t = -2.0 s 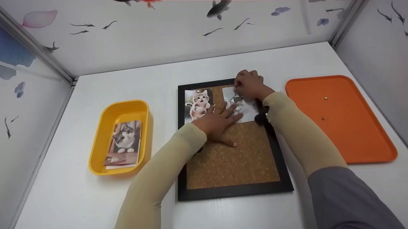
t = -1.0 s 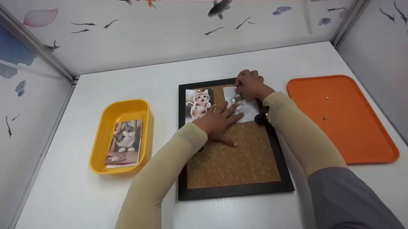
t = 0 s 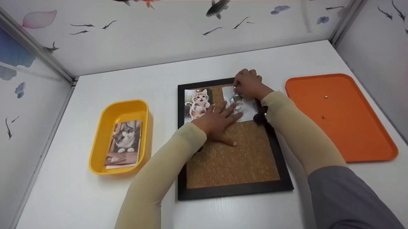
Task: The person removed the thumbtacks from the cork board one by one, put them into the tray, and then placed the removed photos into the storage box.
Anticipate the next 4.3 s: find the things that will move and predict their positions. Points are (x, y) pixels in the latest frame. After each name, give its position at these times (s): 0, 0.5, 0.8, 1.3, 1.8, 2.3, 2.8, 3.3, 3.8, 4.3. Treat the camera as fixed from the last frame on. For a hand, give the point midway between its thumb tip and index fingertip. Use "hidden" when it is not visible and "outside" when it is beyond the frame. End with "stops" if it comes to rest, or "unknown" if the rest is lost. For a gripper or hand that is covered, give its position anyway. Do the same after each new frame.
right hand: (238, 90) (238, 90) (238, 90) (239, 90) (240, 91) (239, 91) (238, 90) (249, 94) (280, 96) (312, 106)

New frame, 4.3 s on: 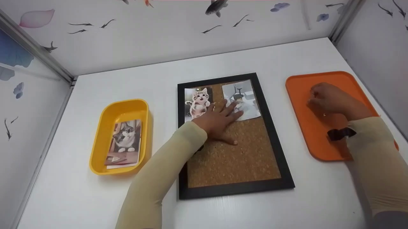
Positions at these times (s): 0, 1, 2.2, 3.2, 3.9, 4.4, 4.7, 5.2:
right hand: (312, 103) (304, 98) (249, 86) (250, 93) (253, 94) stops

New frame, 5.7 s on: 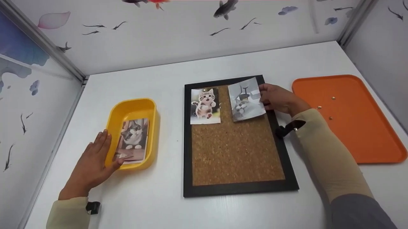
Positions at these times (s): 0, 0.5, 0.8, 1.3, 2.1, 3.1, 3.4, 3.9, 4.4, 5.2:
grey-toned cat photo: (247, 99) (247, 100) (247, 100) (245, 98) (212, 95) (148, 117) (139, 121) (133, 128) (127, 132) (127, 142)
right hand: (259, 96) (259, 96) (259, 96) (258, 94) (226, 89) (163, 108) (153, 112) (145, 120) (136, 127) (131, 135)

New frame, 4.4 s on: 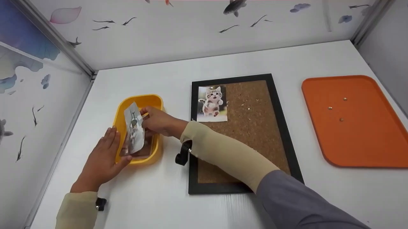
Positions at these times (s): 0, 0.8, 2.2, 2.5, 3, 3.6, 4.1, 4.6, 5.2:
grey-toned cat photo: (135, 128) (134, 137) (143, 138) stops
left hand: (130, 145) (131, 145) (130, 145) (131, 145) (131, 137) (199, 135) (218, 125) (222, 118) (223, 117)
right hand: (143, 122) (138, 131) (159, 127) (172, 115) (203, 101) (221, 97) (228, 99) (227, 95) (226, 93)

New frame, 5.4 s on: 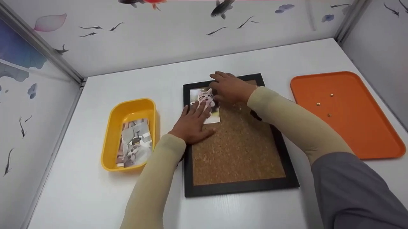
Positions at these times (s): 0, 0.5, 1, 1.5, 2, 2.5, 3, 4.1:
right hand: (215, 94) (208, 94) stops

